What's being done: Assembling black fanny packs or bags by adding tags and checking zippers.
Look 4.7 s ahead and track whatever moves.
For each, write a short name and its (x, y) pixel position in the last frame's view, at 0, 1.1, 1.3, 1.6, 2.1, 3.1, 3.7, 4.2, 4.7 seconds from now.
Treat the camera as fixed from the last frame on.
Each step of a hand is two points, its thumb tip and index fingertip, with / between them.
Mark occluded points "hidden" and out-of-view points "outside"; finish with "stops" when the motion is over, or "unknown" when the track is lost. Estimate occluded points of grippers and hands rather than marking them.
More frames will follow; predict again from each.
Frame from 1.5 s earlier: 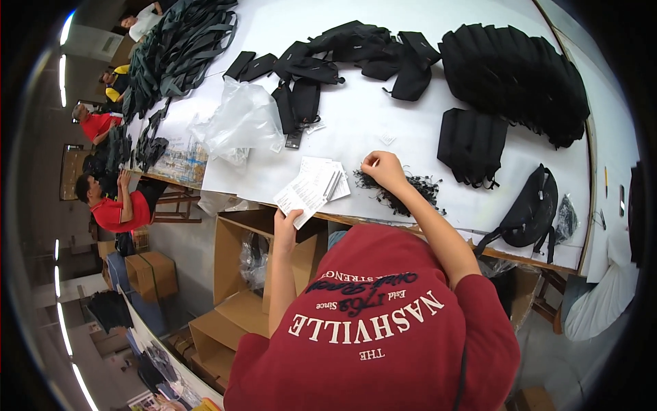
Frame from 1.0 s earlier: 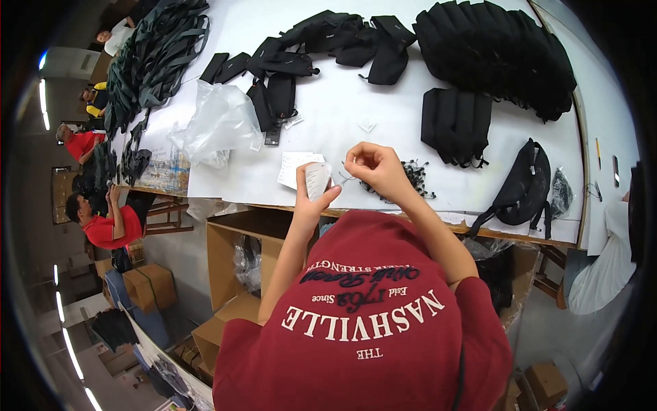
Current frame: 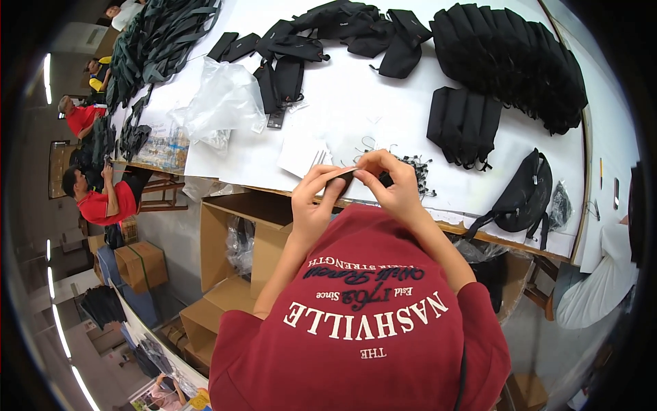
black zippered pouch: (400, 57) (400, 57) (401, 65) (394, 71) (364, 127) (343, 153) (363, 157) (365, 165) (363, 159)
black zippered pouch: (369, 41) (369, 41) (372, 42) (387, 46) (382, 91) (378, 95) stops
black and white hang tag set: (340, 179) (400, 121) (404, 127) (410, 132) (412, 151) hidden (368, 185) hidden hidden
thin black tag string: (355, 170) (411, 126) hidden hidden hidden hidden (372, 170) (375, 177) (373, 170)
left hand: (341, 178)/(343, 168) (396, 88)/(386, 73) (393, 72)/(374, 53) (381, 70)/(374, 62) (373, 121)/(379, 111) (347, 175)/(346, 170) (358, 172)/(358, 169) (369, 182)/(368, 182) (368, 177)/(367, 177)
right hand: (357, 175)/(362, 168) (410, 123)/(409, 128) (415, 130)/(414, 134) (421, 133)/(420, 137) (424, 153)/(423, 157) (360, 177)/(360, 172) (386, 164)/(385, 160) (380, 170)/(381, 167) (375, 168)/(379, 162)

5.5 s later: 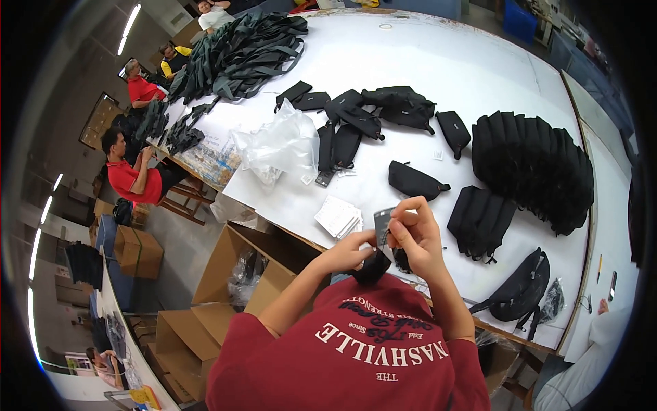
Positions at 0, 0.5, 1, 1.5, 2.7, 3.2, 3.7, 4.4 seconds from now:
black zippered pouch: (372, 266) (375, 257) (375, 259) (365, 259) (368, 258) (366, 278) (391, 272) (404, 258)
black and white hang tag set: (385, 226) (407, 217) (423, 224) (429, 228) (401, 263) (481, 231) (428, 217) (427, 222)
thin black tag string: (403, 238) (406, 234) (423, 234) (424, 236) hidden (444, 247) hidden hidden
left hand: (371, 250)/(380, 244) (362, 256)/(373, 242) (358, 265)/(357, 257) (351, 259)/(350, 250) (349, 262)/(352, 257) (349, 279)/(349, 276) (380, 277)/(379, 270) (387, 261)/(389, 252)
right hand: (393, 224)/(397, 216) (419, 222)/(425, 213) (442, 224)/(446, 216) (442, 230)/(444, 223) (386, 284)/(397, 253) (480, 235)/(474, 238) (436, 217)/(426, 231) (434, 228)/(441, 234)

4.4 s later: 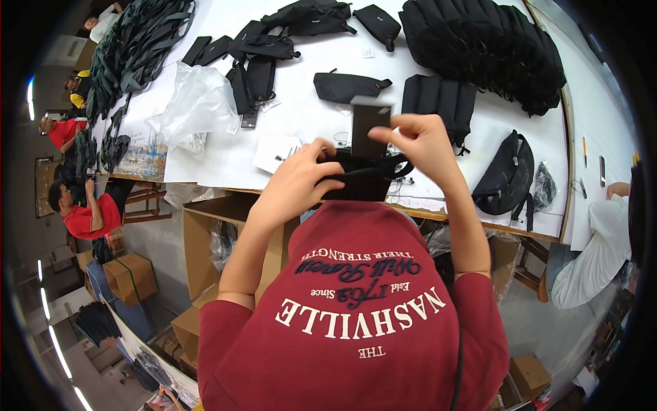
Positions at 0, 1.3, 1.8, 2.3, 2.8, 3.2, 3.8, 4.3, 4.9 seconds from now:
black zippered pouch: (356, 177) (388, 141) (332, 132) (357, 158) (362, 159) (351, 158) (317, 125) (350, 154) (318, 119)
left hand: (338, 186)/(336, 175) (380, 131)/(378, 114) (322, 133)/(334, 120) (356, 146)/(360, 137) (359, 142)/(372, 140) (347, 138)/(364, 140) (307, 106)/(326, 113) (349, 133)/(360, 130) (306, 100)/(326, 104)
right hand: (380, 132)/(392, 136) (404, 163)/(411, 160) (393, 145)/(391, 146) (387, 133)/(392, 108) (394, 117)/(400, 112) (382, 132)/(383, 130) (344, 191)/(346, 185) (387, 98)/(387, 95) (348, 177)/(350, 168)

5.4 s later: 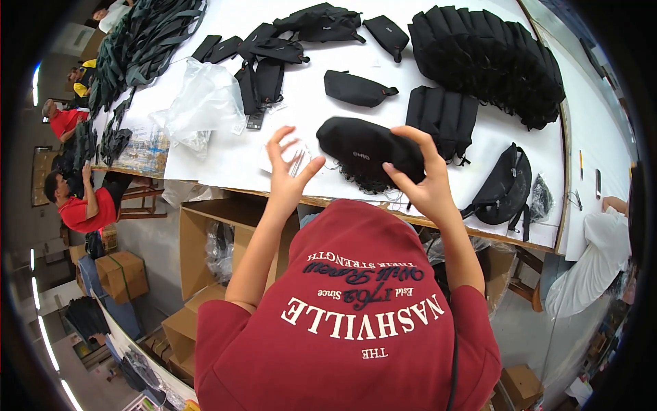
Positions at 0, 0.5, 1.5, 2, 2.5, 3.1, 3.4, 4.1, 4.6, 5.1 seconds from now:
black zippered pouch: (370, 149) (358, 181) (360, 257) (428, 148) (479, 130) stops
black and white hang tag set: hidden hidden hidden hidden (271, 155) (258, 147) (268, 157) (298, 162) (354, 178) (352, 193)
thin black tag string: hidden hidden hidden hidden hidden (405, 188) (447, 195) (434, 188) (392, 191) (372, 188)
left hand: (319, 155)/(307, 132) (321, 184)/(319, 167) (321, 254)/(304, 247) (285, 170)/(281, 159) (287, 172)/(254, 153) (263, 156)/(246, 150) (275, 155)/(268, 149) (309, 156)/(302, 148) (365, 184)/(359, 170) (360, 195)/(356, 188)
right hand: (388, 171)/(393, 134) (402, 175)/(402, 166) (417, 250)/(419, 246) (470, 168)/(471, 170) (484, 139)/(488, 144) (412, 191)/(417, 185) (461, 189)/(462, 184) (434, 186)/(435, 187) (396, 193)/(396, 196) (377, 195)/(379, 190)

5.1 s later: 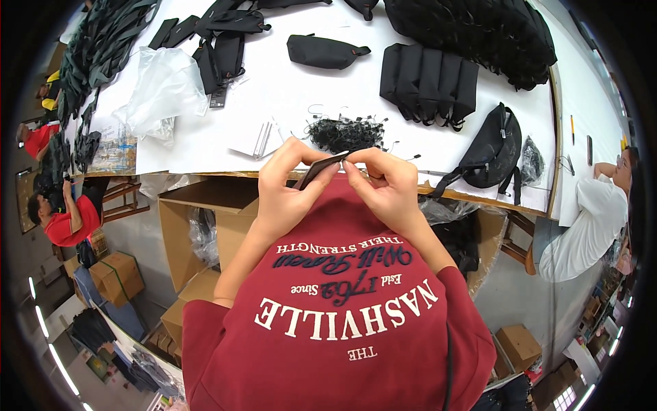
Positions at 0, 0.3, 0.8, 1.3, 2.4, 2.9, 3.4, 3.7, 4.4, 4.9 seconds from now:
black zippered pouch: (323, 51) (323, 51) (323, 51) (314, 63) (319, 113) (315, 120) (320, 121) (320, 119) (317, 123) (327, 152)
black and white hang tag set: (321, 169) (327, 171) (345, 150) (368, 145) hidden hidden (325, 159) (329, 158) (343, 155) (356, 152)
thin black tag string: (344, 161) (345, 162) (357, 130) hidden hidden (317, 146) (335, 136) (337, 142) (335, 152) (351, 118)
left hand: (331, 170)/(324, 163) (330, 174)/(330, 168) (356, 114)/(354, 118) (346, 75)/(345, 64) (312, 142)/(311, 136) (297, 134)/(298, 131) (322, 138)/(323, 139) (328, 143)/(327, 145) (330, 153)/(326, 156) (335, 133)/(351, 131)
right hand: (349, 168)/(352, 163) (351, 165)/(355, 158) (366, 139)/(363, 142) (375, 138)/(374, 140) (325, 143)/(327, 139) (332, 146)/(332, 139) (347, 139)/(344, 130) (345, 142)/(343, 133) (340, 151)/(342, 144) (359, 110)/(369, 97)

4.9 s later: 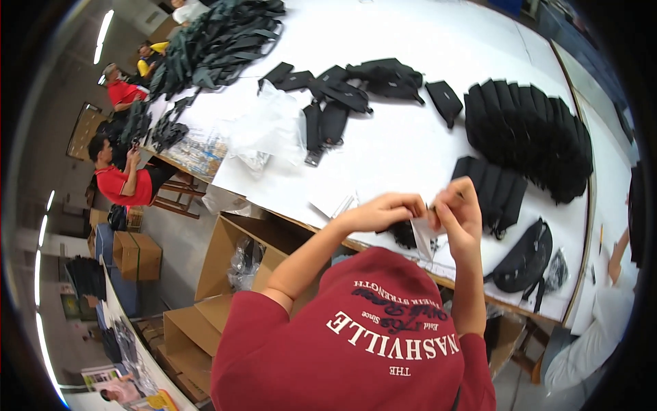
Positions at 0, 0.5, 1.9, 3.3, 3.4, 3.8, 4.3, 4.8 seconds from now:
black zippered pouch: (401, 230) (376, 246) (380, 225) (388, 215) (388, 218) (389, 230) (389, 255) (371, 256)
black and white hang tag set: (424, 235) (420, 220) (433, 204) hidden hidden hidden hidden (459, 242)
left hand: (409, 217)/(420, 219) (392, 233)/(392, 229) (369, 225)/(366, 223) (383, 231)/(385, 230) (382, 233)/(384, 232) (375, 240)/(375, 241) (369, 250)/(368, 241) (353, 260)/(353, 261)
right hand: (436, 205)/(444, 197) (438, 218)/(446, 211) (450, 222)/(457, 216) (408, 236)/(409, 230) (408, 237)/(408, 233) (405, 246)/(403, 239) (420, 243)/(406, 221) (461, 248)/(462, 241)

